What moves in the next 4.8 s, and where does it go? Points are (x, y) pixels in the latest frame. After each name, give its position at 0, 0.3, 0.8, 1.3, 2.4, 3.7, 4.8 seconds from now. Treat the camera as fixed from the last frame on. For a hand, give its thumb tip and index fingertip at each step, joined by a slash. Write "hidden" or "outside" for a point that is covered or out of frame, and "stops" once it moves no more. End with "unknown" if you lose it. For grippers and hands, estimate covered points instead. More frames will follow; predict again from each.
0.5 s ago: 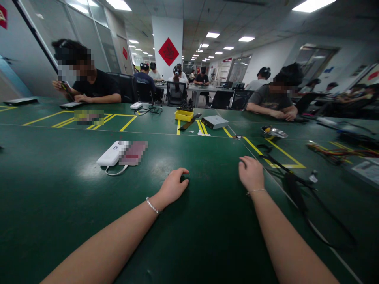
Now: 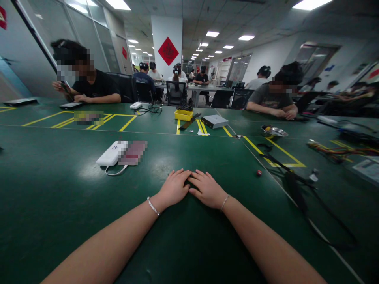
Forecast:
small silver metal component: (258, 173) (256, 171) (253, 169) (250, 166) (186, 174) (190, 176) (193, 179)
small orange plastic cap: (260, 173) hidden hidden hidden hidden (202, 175) hidden
left hand: (188, 185)/(193, 173) (189, 186)/(194, 177) (189, 187)/(193, 178) (190, 186)/(193, 177) (187, 176)/(188, 171) (191, 179)/(192, 172) (193, 183)/(196, 177)
right hand: (190, 189)/(186, 177) (245, 166)/(249, 163) (259, 172)/(261, 173) (246, 166)/(244, 167) (253, 172)/(255, 174) (203, 177)/(202, 173) (194, 172)/(196, 183)

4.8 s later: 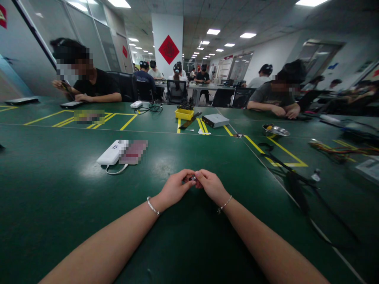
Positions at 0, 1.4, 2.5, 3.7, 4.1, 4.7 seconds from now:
small silver metal component: (193, 178) (192, 179) (191, 180) (252, 167) (255, 169) (261, 174)
small orange plastic cap: hidden (193, 176) (193, 177) hidden hidden (263, 177)
left hand: (194, 182)/(197, 176) (193, 184)/(192, 176) (193, 185)/(192, 178) (188, 176)/(189, 174) (188, 180)/(191, 178) (188, 181)/(192, 171)
right hand: (195, 172)/(197, 182) (194, 177)/(191, 177) (194, 178)/(192, 179) (253, 164)/(252, 168) (262, 169)/(263, 171) (192, 186)/(188, 177)

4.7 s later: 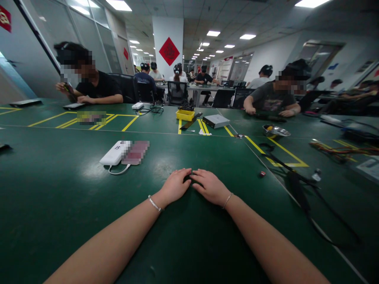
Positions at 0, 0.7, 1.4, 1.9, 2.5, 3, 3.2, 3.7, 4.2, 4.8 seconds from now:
small silver metal component: (262, 174) hidden hidden (199, 174) (185, 171) (188, 172) (188, 172) (191, 175) stops
small orange plastic cap: (264, 174) (264, 174) (264, 174) (264, 174) (239, 171) (222, 169) (207, 173) (201, 173) stops
left hand: (190, 181)/(193, 171) (191, 182)/(193, 173) (191, 182)/(194, 174) (194, 179)/(196, 173) (184, 168)/(189, 168) (189, 174)/(191, 168) (190, 175)/(192, 169) (193, 181)/(191, 176) stops
right hand: (194, 186)/(189, 177) (260, 172)/(257, 170) (260, 170)/(260, 170) (200, 177)/(199, 173) (255, 170)/(264, 170) (222, 168)/(221, 168) (209, 173)/(209, 170) (204, 175)/(203, 171) (202, 174)/(200, 174) (201, 177)/(200, 173)

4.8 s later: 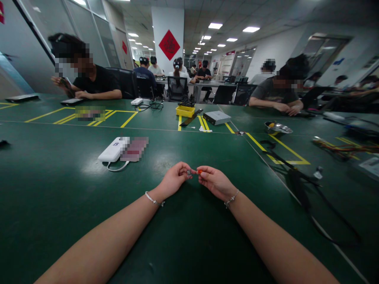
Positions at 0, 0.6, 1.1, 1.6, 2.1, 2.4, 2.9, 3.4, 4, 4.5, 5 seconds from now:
small silver metal component: (189, 173) (192, 171) (190, 172) (190, 170) (192, 174) (230, 161) (243, 165) (258, 170) hidden hidden hidden
small orange plastic cap: (199, 172) (198, 171) (193, 170) (192, 169) hidden hidden hidden (258, 170) stops
left hand: (191, 176)/(190, 171) (193, 176)/(193, 172) (191, 174)/(190, 173) (190, 173)/(190, 172) (193, 178)/(193, 174) (192, 179)/(194, 171) (192, 177)/(193, 170) (190, 175)/(190, 163) (193, 184)/(197, 176) stops
right hand: (200, 174)/(199, 170) (199, 174)/(199, 170) (195, 173)/(192, 167) (195, 174)/(192, 167) (194, 174)/(192, 171) (231, 160)/(230, 159) (261, 170)/(256, 170) (200, 175)/(196, 166) (252, 170)/(243, 162) (254, 168)/(252, 167) (254, 164)/(253, 164)

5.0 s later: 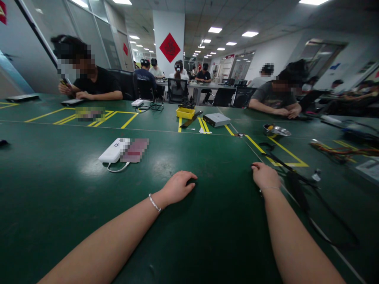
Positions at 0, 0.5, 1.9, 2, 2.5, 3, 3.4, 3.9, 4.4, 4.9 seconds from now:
small orange plastic cap: (258, 172) (258, 172) (211, 167) (205, 170) (199, 171) (198, 172) (195, 173) (192, 170) (190, 170) (195, 173)
left hand: (194, 185)/(198, 179) (194, 178)/(196, 176) (191, 175)/(191, 167) (191, 175)/(192, 168) (191, 172)/(195, 173) (192, 179)/(193, 173) (194, 178)/(192, 176) (190, 175)/(189, 173) (188, 174)/(188, 172) (192, 178)/(193, 175)
right hand: (254, 166)/(252, 166) (196, 179)/(192, 176) (214, 166)/(211, 165) (207, 168)/(205, 167) (200, 174)/(200, 170) (199, 174)/(198, 170) (196, 175)/(195, 173) (193, 177)/(190, 167) (191, 180)/(188, 166) (195, 174)/(194, 173)

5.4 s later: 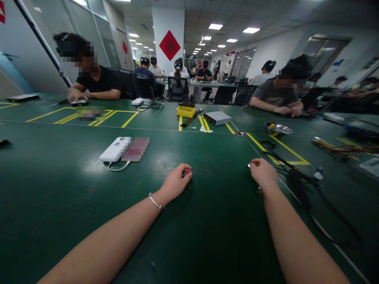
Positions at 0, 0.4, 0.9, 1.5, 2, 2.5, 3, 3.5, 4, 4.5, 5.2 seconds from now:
small silver metal component: (249, 166) (255, 168) (263, 172) hidden hidden hidden hidden (190, 171) (188, 170) (189, 173) (192, 174)
small orange plastic cap: (223, 172) (243, 173) (266, 173) (266, 173) (266, 173) (266, 173) (266, 173) (266, 173) (235, 173) (198, 173) (198, 172)
right hand: (251, 165)/(250, 164) (264, 172)/(265, 172) (197, 179)/(193, 168) (255, 169)/(253, 165) (264, 171)/(263, 169) (264, 164)/(264, 164) (203, 172)/(202, 171) (228, 164)/(231, 157) (253, 171)/(250, 172) (198, 178)/(198, 172) (198, 176)/(198, 172)

